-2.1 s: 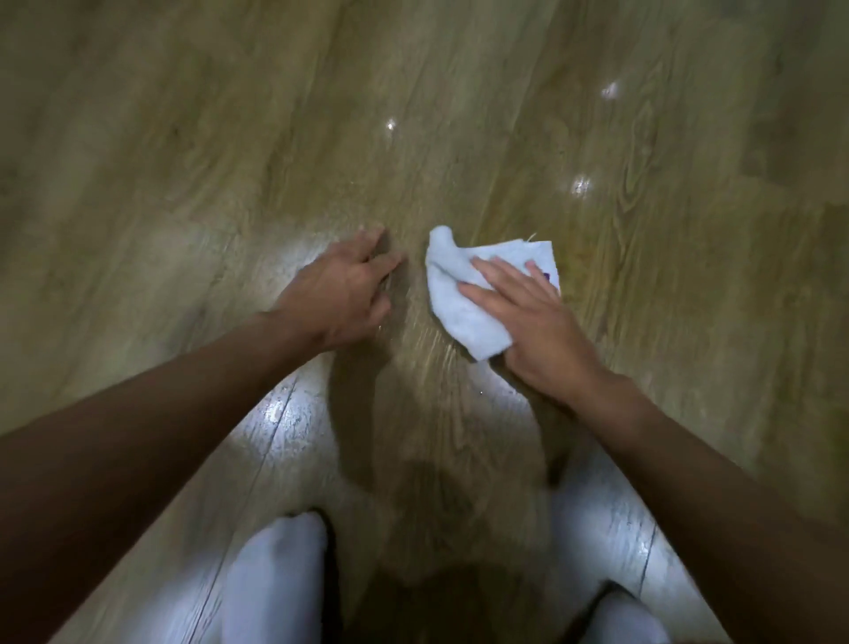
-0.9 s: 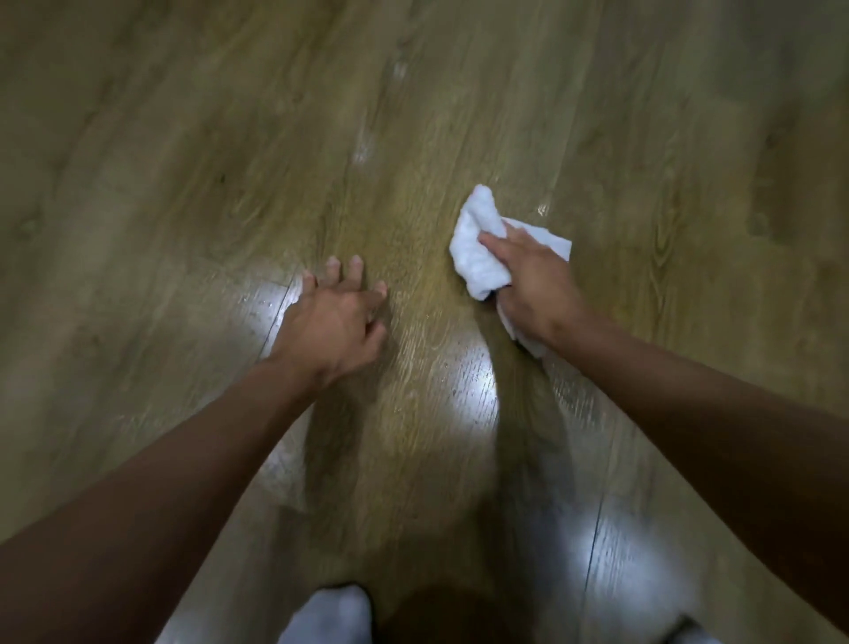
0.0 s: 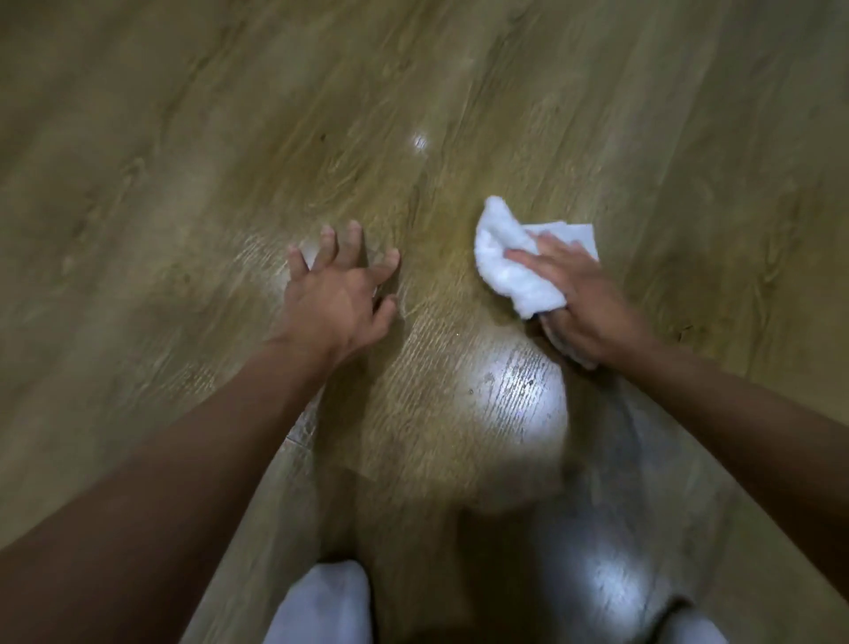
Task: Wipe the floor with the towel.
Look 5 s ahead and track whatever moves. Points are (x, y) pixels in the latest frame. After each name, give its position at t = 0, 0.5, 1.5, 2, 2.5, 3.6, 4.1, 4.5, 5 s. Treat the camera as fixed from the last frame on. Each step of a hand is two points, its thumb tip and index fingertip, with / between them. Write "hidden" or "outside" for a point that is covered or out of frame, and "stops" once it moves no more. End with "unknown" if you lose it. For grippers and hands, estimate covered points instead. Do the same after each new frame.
white towel: (532, 263) (469, 249) (389, 278) (401, 252) (396, 335) (521, 369) (513, 416) (590, 431) (613, 504)
left hand: (393, 295)/(391, 248) (349, 275)/(347, 251) (261, 294)/(264, 258) (260, 295)/(271, 258) (251, 305)/(256, 273) (417, 321)/(397, 287) (417, 344)/(409, 311) (502, 412)/(514, 372) (497, 415)/(512, 369)
right hand: (536, 299)/(509, 253) (478, 291)/(451, 237) (390, 320)/(368, 273) (405, 294)/(377, 239) (413, 376)/(375, 327) (508, 424)/(502, 351) (520, 469)/(491, 398) (578, 481)/(570, 414) (602, 556)/(591, 487)

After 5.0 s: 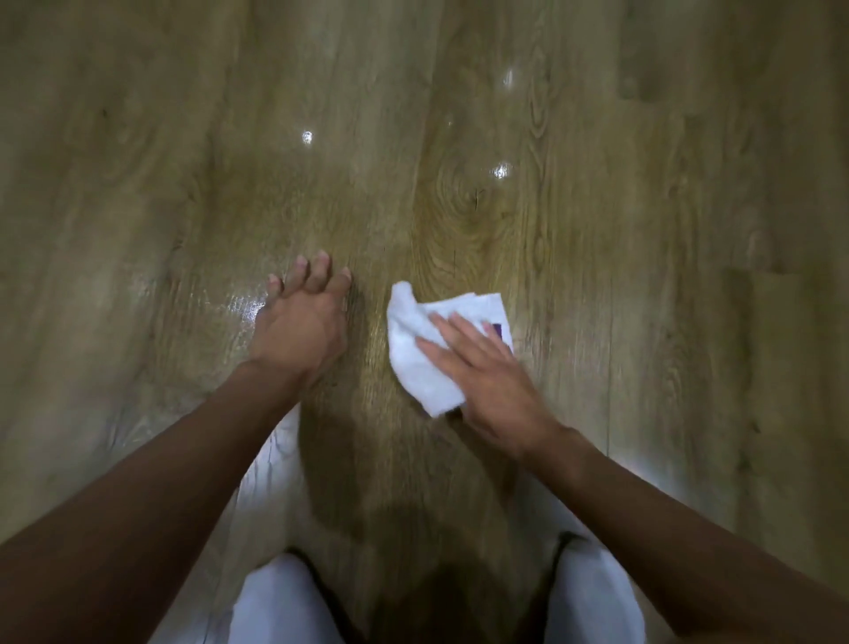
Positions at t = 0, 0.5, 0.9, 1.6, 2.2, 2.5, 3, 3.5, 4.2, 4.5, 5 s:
white towel: (444, 345) (506, 358) (541, 389) (662, 340) (699, 378) (717, 350) (781, 379) (801, 379) outside outside (841, 518)
left hand: (333, 307)/(341, 267) (429, 337)/(436, 298) (443, 338)/(439, 303) (535, 367)/(535, 334) (576, 366)/(557, 324) (587, 367)/(564, 329) (627, 363)/(604, 338) (702, 399)/(700, 365) (715, 400)/(699, 358) (717, 405)/(698, 360) (719, 409)/(697, 357)
right hand: (449, 391)/(421, 336) (517, 402)/(493, 347) (540, 435)/(524, 379) (643, 366)/(646, 324) (693, 415)/(681, 365) (705, 389)/(705, 335) (761, 412)/(768, 355) (782, 418)/(784, 364) outside outside/(845, 472) (837, 561)/(826, 502)

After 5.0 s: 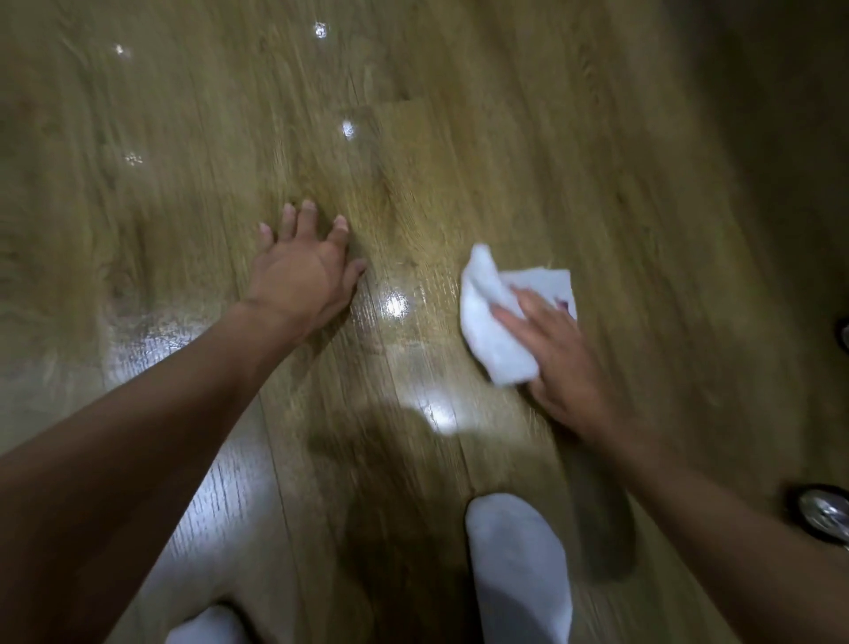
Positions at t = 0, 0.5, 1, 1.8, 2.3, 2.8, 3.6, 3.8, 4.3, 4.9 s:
white towel: (512, 316) (463, 380) (384, 396) (160, 466) (51, 488) outside outside outside outside outside
left hand: (361, 257)/(336, 214) (328, 267)/(322, 228) (155, 369)/(167, 329) outside/(1, 422) outside outside outside outside outside outside
right hand: (517, 358)/(500, 308) (477, 425)/(448, 376) (409, 428)/(362, 398) (205, 508)/(136, 480) (121, 500)/(22, 499) (17, 587)/outside outside outside outside outside

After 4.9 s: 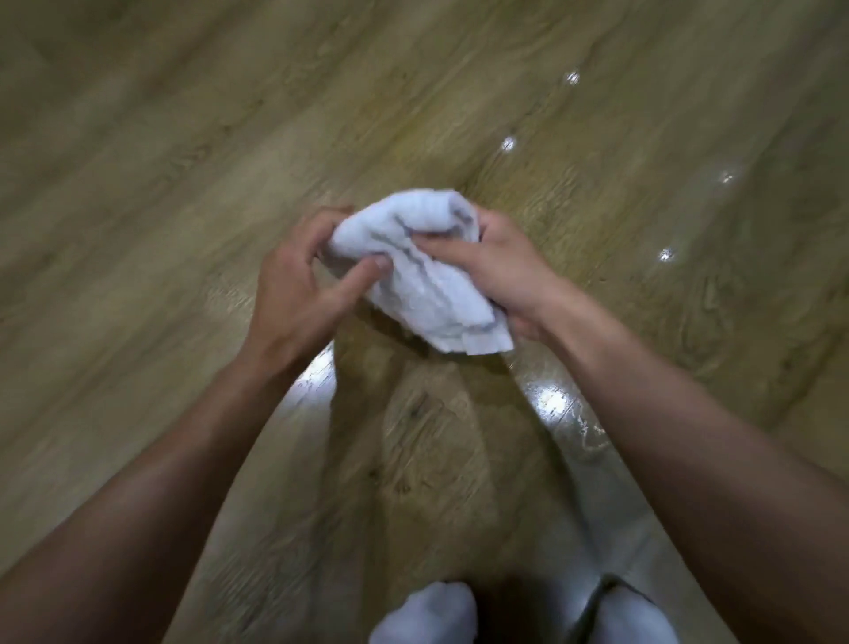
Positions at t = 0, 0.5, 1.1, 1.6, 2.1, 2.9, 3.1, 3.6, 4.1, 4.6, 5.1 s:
white towel: (422, 268) (423, 316) (427, 324) (503, 361) (587, 414) (669, 540) (779, 518) outside outside outside outside
left hand: (386, 259)/(369, 240) (357, 285)/(360, 256) (350, 309)/(353, 278) (382, 318)/(400, 284) (443, 332)/(452, 304) (569, 438)/(620, 409) (628, 461)/(688, 435) (679, 535)/(719, 512) (728, 543)/(789, 542) outside outside
right hand: (408, 246)/(402, 228) (382, 312)/(407, 249) (428, 336)/(415, 299) (501, 380)/(501, 345) (591, 450)/(582, 397) (669, 569)/(664, 520) (777, 533)/(783, 492) (836, 597)/outside outside outside outside

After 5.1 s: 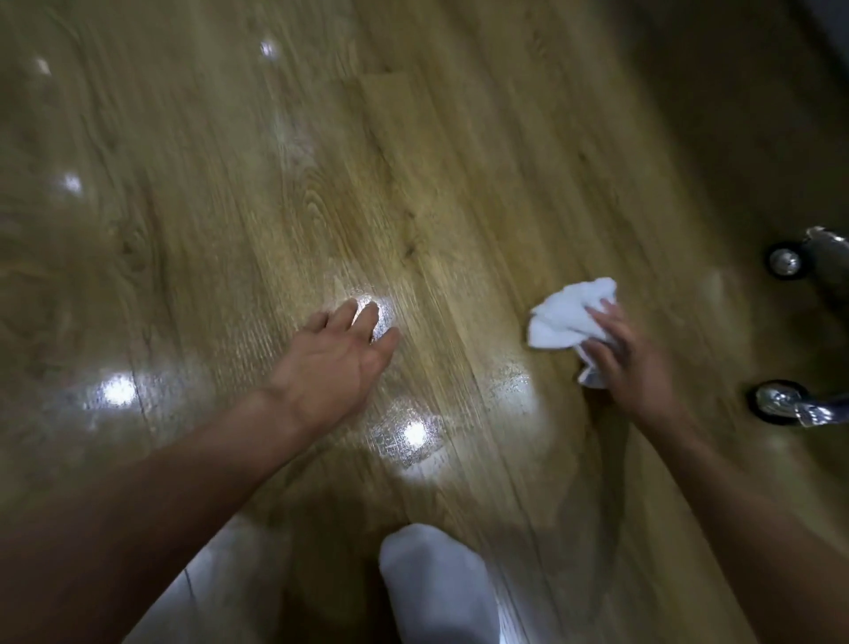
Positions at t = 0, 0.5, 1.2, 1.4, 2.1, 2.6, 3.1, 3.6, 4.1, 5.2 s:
white towel: (582, 325) (549, 259) (364, 285) (390, 244) (179, 319) (25, 370) outside outside outside outside
left hand: (377, 352)/(399, 315) (364, 360)/(393, 315) (315, 367)/(339, 328) (297, 368)/(325, 324) (104, 438)/(132, 390) (16, 409)/(19, 338) outside outside outside outside
right hand: (587, 343)/(588, 308) (555, 271)/(560, 241) (369, 312)/(358, 275) (391, 254)/(390, 223) (190, 350)/(169, 314) (63, 395)/(46, 369) outside outside outside outside

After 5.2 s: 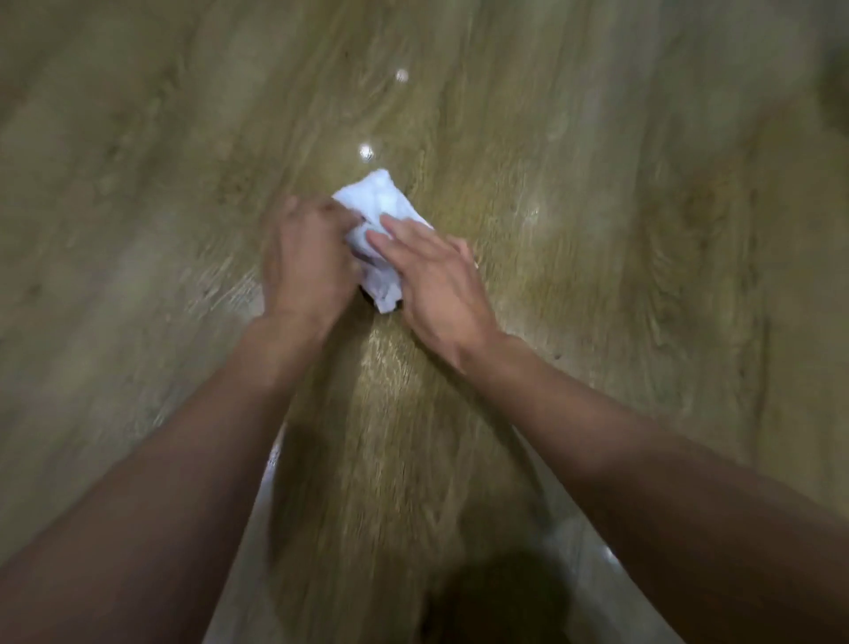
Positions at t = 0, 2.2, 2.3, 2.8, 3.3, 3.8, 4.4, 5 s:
white towel: (379, 236) (759, 357) (791, 366) outside outside outside outside outside
right hand: (400, 285)/(375, 238) (779, 378)/(762, 344) (821, 377)/(799, 347) outside outside outside outside outside

